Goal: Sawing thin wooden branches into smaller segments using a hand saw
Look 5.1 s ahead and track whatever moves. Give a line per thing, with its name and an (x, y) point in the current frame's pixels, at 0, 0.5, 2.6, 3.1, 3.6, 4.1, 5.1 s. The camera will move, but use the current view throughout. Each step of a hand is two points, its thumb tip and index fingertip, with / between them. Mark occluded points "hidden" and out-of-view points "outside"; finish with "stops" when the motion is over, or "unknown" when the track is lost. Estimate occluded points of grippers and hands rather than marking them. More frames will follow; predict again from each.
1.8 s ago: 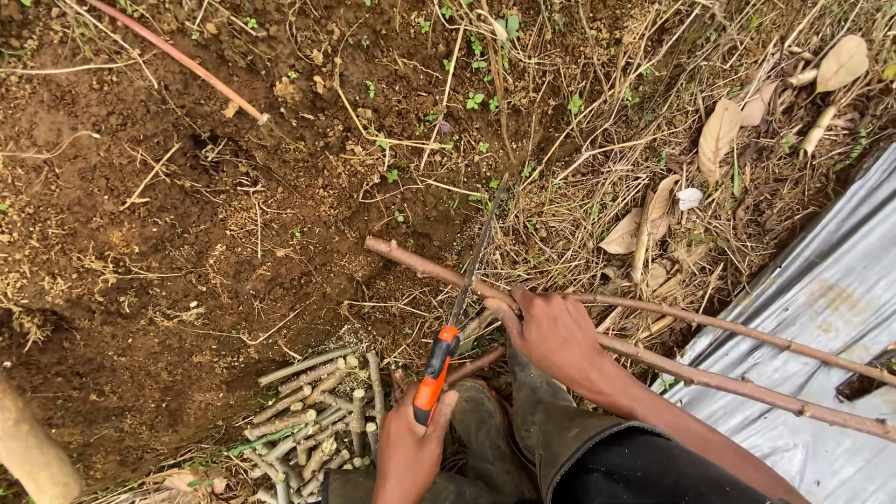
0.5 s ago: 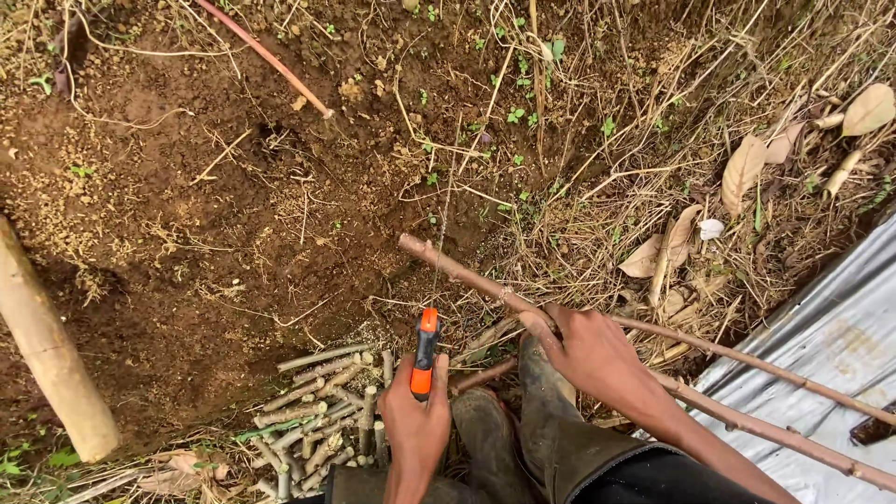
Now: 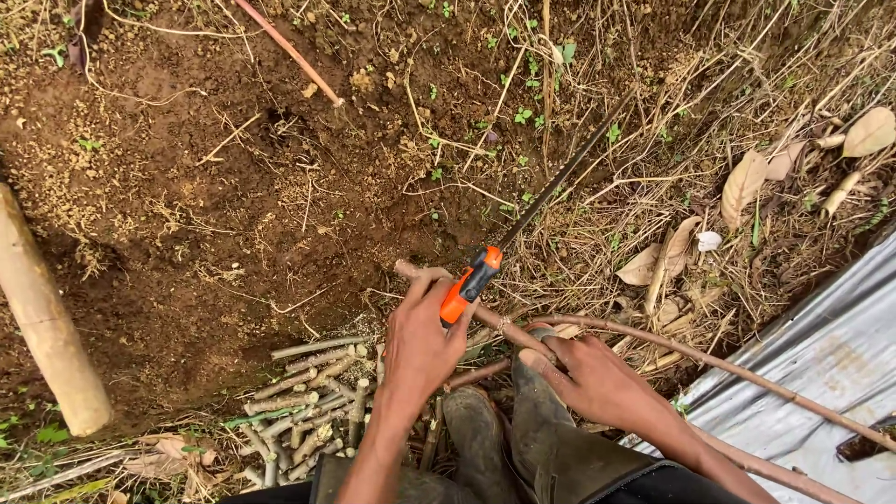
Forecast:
hand saw with orange and black handle: (498, 251) (506, 265) hidden hidden (520, 339) (397, 285) (422, 306)
long forked reddish-brown branch: (665, 421) (672, 423) hidden hidden (521, 324) (634, 389) (649, 338)
left hand: (471, 308)/(459, 292) (454, 326)/(459, 280) unknown

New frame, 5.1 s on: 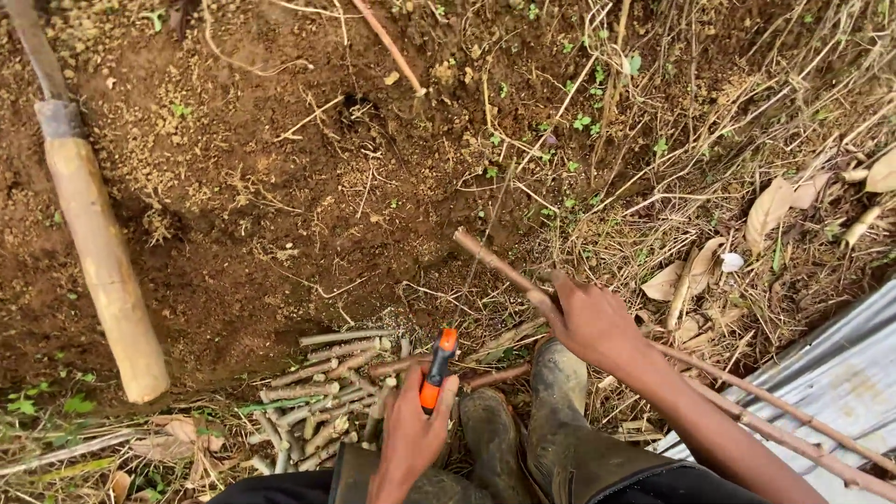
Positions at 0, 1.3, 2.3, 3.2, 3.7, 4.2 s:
hand saw with orange and black handle: (451, 329) (499, 356) (516, 330) (495, 365) (495, 352) (532, 304)
left hand: (454, 383)/(443, 380) (480, 413)/(467, 381) (503, 391)/(484, 388) (487, 423)/(465, 422) (483, 411)/(466, 397) (512, 366)/(504, 359)
right hand: (534, 296)/(547, 294) (550, 303)/(570, 330) (564, 312)/(573, 324) (561, 308)/(573, 321) stops

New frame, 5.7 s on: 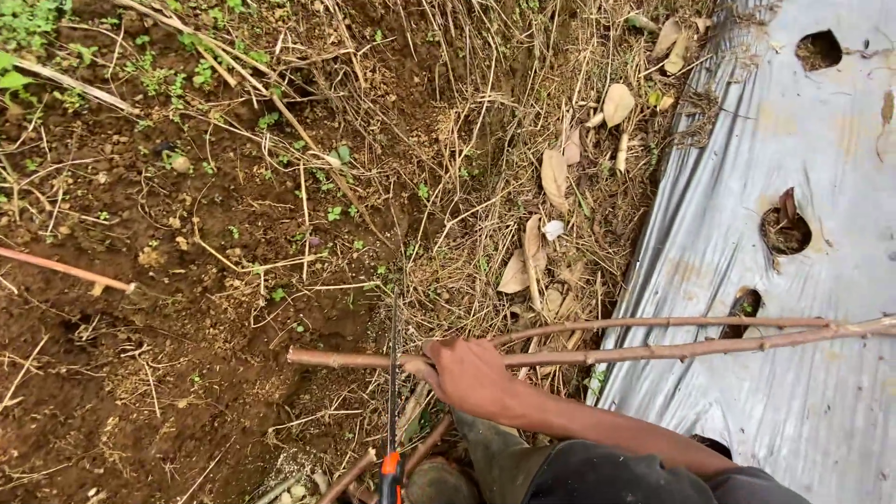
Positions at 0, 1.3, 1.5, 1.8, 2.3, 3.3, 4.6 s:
hand saw with orange and black handle: (392, 448) (397, 380) (401, 386) (402, 447) (403, 452) (403, 364) (401, 362)
long forked reddish-brown branch: (595, 356) (546, 366) (543, 357) (538, 356) (541, 352) (548, 360) (570, 358)
left hand: (389, 457)/(375, 468) (407, 446)/(389, 440) (412, 453)/(401, 455) outside outside (414, 427)/(396, 416) (412, 422)/(389, 414)
right hand: (407, 363)/(428, 360) (424, 377)/(443, 382) (423, 368)/(444, 373) (415, 365)/(430, 358) (421, 363)/(436, 361) (413, 371)/(423, 353) (420, 368)/(432, 366)

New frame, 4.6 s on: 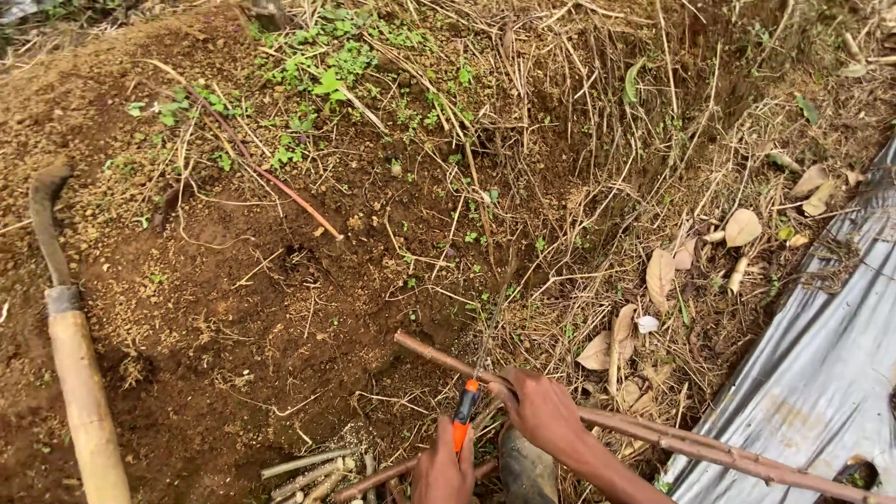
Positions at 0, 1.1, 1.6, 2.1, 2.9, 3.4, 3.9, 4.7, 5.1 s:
hand saw with orange and black handle: (473, 379) (481, 378) (474, 401) (476, 391) (479, 375) (466, 429) (459, 457) (475, 389) (459, 435)
long forked reddish-brown branch: (637, 427) (602, 423) (597, 422) (603, 420) (597, 419) (599, 420) (597, 417) (608, 416) (609, 415)
left hand: (468, 436)/(449, 421) (472, 431)/(466, 430) (469, 454)/(455, 450) unknown

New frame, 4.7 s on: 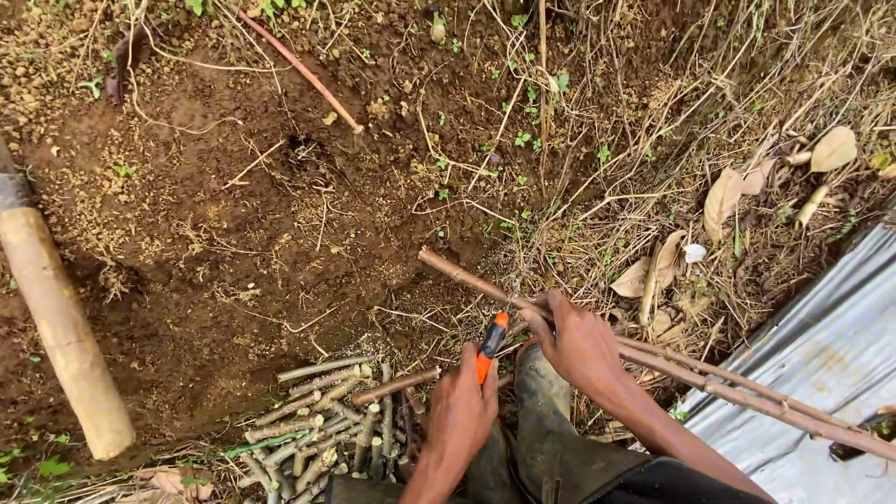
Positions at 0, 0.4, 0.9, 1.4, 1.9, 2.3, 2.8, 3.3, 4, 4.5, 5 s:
hand saw with orange and black handle: (504, 314) (482, 357) (494, 331) (500, 319) (483, 364) (481, 368) (481, 366) (471, 362) (457, 357) (410, 360) (429, 360)
long forked reddish-brown branch: (658, 363) (658, 360) (659, 367) (660, 366) (660, 361) (663, 371) (656, 369) (655, 368) (693, 385) (657, 360) (656, 362)
left hand: (488, 375)/(480, 361) (475, 405)/(469, 396) (482, 385)/(473, 381) (493, 367)/(486, 375) (479, 405)/(474, 411) (473, 413)/(461, 411) (469, 432)/(456, 398) unknown
right hand: (528, 314)/(542, 316) (531, 310)/(545, 312) (557, 334)/(572, 341) (551, 327)/(569, 332) (549, 321)/(571, 333) (549, 327)/(569, 336) (544, 323)/(567, 334) (547, 328)/(566, 331) (554, 304)/(571, 313) (478, 286)/(485, 291) (521, 318)/(534, 310)

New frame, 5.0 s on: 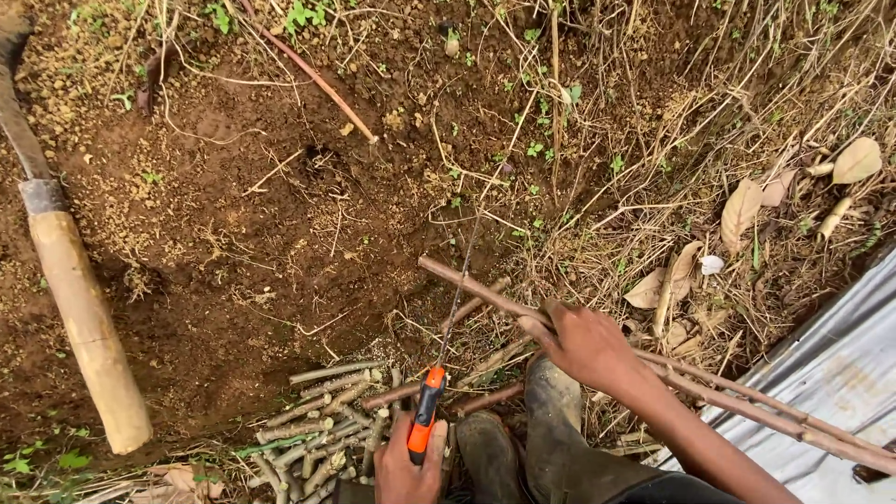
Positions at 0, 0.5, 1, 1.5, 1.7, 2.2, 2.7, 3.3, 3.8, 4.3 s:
hand saw with orange and black handle: (438, 367) (478, 368) (481, 377) (467, 408) (467, 408) (471, 398) (476, 379) (482, 359) (487, 345) (506, 312)
long forked reddish-brown branch: (668, 374) (660, 370) (659, 366) (656, 365) (658, 366) (655, 364) (655, 361) (655, 360) (663, 362) (666, 369)
left hand: (444, 426)/(432, 429) (466, 431)/(450, 411) (468, 450)/(449, 412) (461, 477)/(446, 449) (458, 479)/(435, 447) (428, 440)/(447, 448) (473, 447)/(451, 429) unknown
right hand: (530, 327)/(544, 318) (525, 316)/(549, 339) (522, 313)/(549, 337) (524, 312)/(551, 337) (524, 313)/(555, 337) (523, 311)/(552, 337) (537, 316)/(561, 340) (541, 315)/(557, 321) stops

